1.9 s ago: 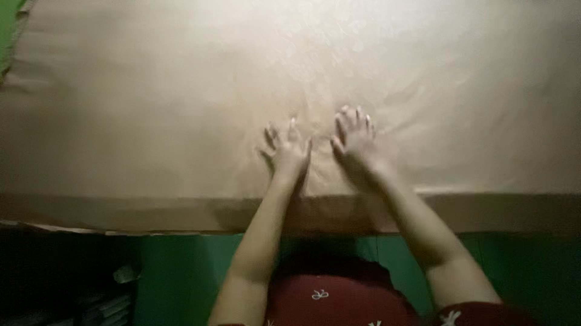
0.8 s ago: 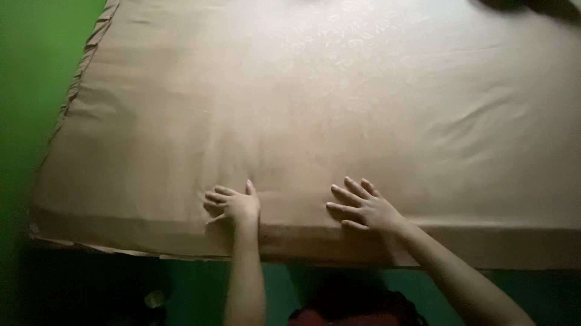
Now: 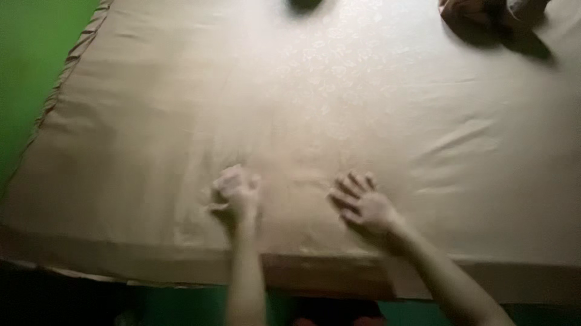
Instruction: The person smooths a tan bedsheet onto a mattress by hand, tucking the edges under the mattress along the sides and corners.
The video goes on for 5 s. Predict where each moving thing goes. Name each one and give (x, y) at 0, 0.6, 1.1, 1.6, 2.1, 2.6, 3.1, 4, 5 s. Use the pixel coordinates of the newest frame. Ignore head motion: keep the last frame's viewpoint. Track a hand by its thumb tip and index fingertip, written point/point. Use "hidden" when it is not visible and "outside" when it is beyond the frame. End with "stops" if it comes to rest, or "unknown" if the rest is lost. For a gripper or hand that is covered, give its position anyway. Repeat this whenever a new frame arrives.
tan bedsheet: (313, 131) (320, 134) (326, 132) (308, 131) (310, 135) (315, 133) (301, 128) (292, 135) (264, 139)
left hand: (254, 178)/(225, 167) (305, 153)/(280, 140) (304, 153)/(282, 140) (251, 174)/(238, 161) (236, 176)/(217, 165) (289, 175)/(275, 155) (295, 171)/(278, 151) (300, 186)/(298, 162) (206, 213)/(204, 189)
right hand: (344, 219)/(331, 200) (357, 176)/(361, 151) (352, 188)/(346, 162) (320, 264)/(303, 251) (322, 177)/(335, 148) (291, 201)/(295, 172) (295, 202)/(299, 169) (305, 198)/(306, 170) (214, 218)/(208, 195)

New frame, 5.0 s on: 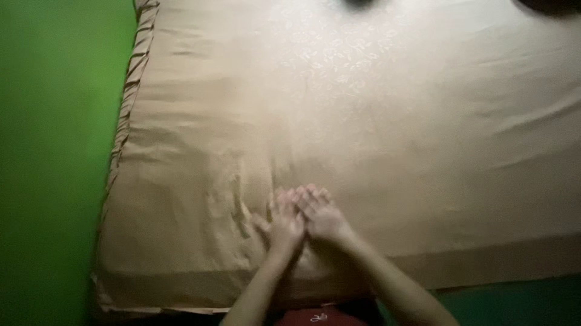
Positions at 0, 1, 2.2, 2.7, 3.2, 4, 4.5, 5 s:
tan bedsheet: (350, 131) (299, 143) (263, 167) (265, 176) (281, 171) (265, 167) (247, 165) (283, 128)
left hand: (299, 215)/(293, 192) (260, 200)/(249, 179) (212, 209)/(198, 191) (178, 245)/(157, 239) (206, 225)/(182, 211) (207, 234)/(191, 218) (212, 228)/(192, 210) (244, 287)/(230, 265)
right hand: (306, 219)/(296, 197) (271, 213)/(264, 191) (240, 180)/(245, 157) (190, 255)/(182, 243) (228, 241)/(228, 213) (225, 236)/(221, 211) (223, 224)/(215, 198) (248, 283)/(244, 254)

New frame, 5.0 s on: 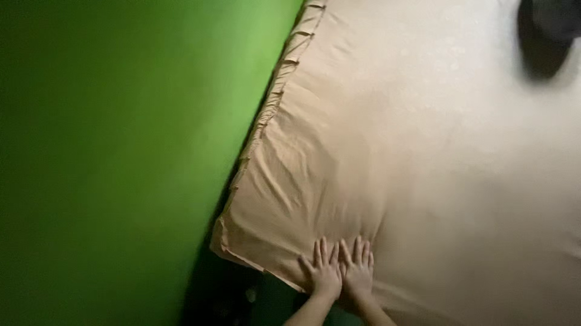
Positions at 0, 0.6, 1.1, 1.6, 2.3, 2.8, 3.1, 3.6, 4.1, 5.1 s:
tan bedsheet: (427, 163) (435, 158) (409, 140) (398, 138) (385, 126) (373, 106) (372, 102) (371, 99) (372, 99) (386, 121)
left hand: (338, 264)/(332, 242) (324, 202)/(316, 178) (266, 199)/(252, 183) (321, 122)/(320, 97) (320, 89)/(310, 65) (325, 76)/(313, 57) (326, 74)/(308, 55) (313, 64)/(300, 50) (313, 66)/(305, 56) (315, 89)/(301, 76)
right hand: (340, 261)/(345, 240) (332, 203)/(341, 186) (268, 232)/(264, 212) (343, 118)/(354, 101) (340, 78)/(349, 67) (323, 35)/(327, 42) (316, 33)/(318, 36) (307, 27)/(317, 29) (315, 11)/(317, 15) (309, 56)/(307, 56)

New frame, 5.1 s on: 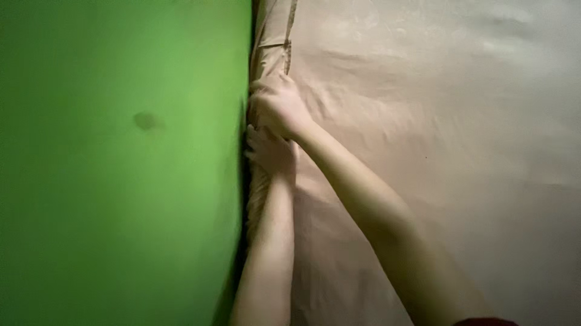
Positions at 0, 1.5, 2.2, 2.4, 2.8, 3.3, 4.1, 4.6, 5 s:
tan bedsheet: (413, 163) (433, 213) (435, 229) (436, 229) (439, 227) (452, 235) (475, 229) (490, 227) (500, 255)
left hand: (287, 133)/(260, 122) (329, 237)/(316, 217) (348, 253)/(330, 229) (354, 262)/(338, 237) (357, 261)/(343, 235) (325, 241)/(307, 223) (377, 245)/(371, 220) (399, 319)/(354, 309) (370, 291)/(346, 270)
right hand: (266, 98)/(263, 96) (260, 217)/(275, 213) (257, 264)/(265, 260) (244, 270)/(262, 268) (241, 273)/(240, 260) (348, 230)/(358, 201) (407, 205)/(417, 181) (383, 304)/(372, 285) (407, 291)/(396, 263)

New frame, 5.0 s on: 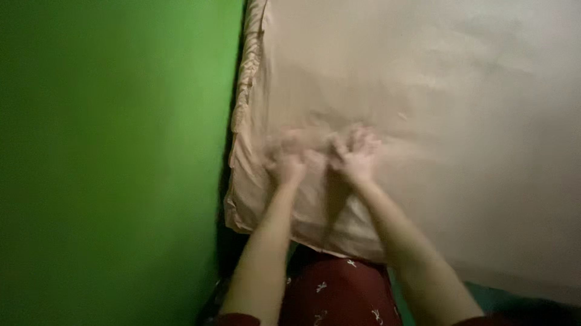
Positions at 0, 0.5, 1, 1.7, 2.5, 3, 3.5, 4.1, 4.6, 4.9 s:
tan bedsheet: (409, 136) (415, 127) (440, 136) (466, 133) (451, 147) (492, 135) (507, 136) (546, 137) (533, 139) (549, 138)
left hand: (307, 154)/(292, 134) (287, 164)/(264, 154) (315, 238)/(305, 218) (396, 213)/(391, 188) (423, 235)/(431, 219) (445, 229)/(443, 216) (516, 280)/(526, 259) (570, 213)/(562, 190) (565, 257)/(570, 235) (560, 192)/(556, 165)
right hand: (337, 164)/(332, 139) (323, 164)/(323, 149) (340, 230)/(351, 210) (412, 204)/(425, 185) (457, 208)/(477, 196) (472, 219)/(489, 210) (543, 251)/(570, 243) outside outside outside

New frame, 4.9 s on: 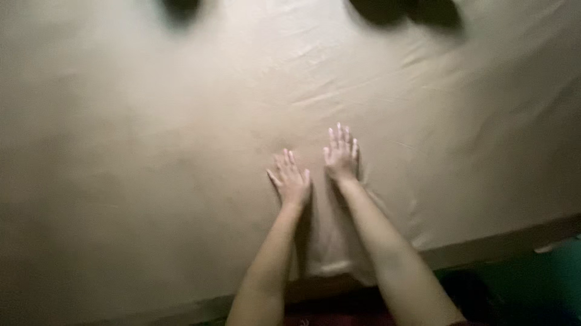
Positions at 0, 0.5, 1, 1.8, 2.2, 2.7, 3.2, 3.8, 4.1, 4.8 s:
tan bedsheet: (272, 136) (298, 135) (320, 134) (338, 127) (352, 117) (370, 113) (387, 113) (366, 107) (392, 107) (412, 116)
left hand: (308, 175)/(289, 155) (379, 250)/(377, 227) (399, 195)/(383, 176) (436, 182)/(421, 160) (482, 212)/(472, 196) (549, 205)/(537, 183) (487, 138)/(476, 121) (553, 220)/(553, 193) (512, 147)/(492, 127) (558, 147)/(540, 136)
right hand: (326, 151)/(332, 129) (400, 205)/(418, 190) (411, 167)/(426, 146) (463, 147)/(477, 124) (500, 166)/(513, 148) (559, 145)/(578, 124) (522, 115)/(536, 92) outside (551, 129)/(575, 103) (558, 131)/(566, 105)

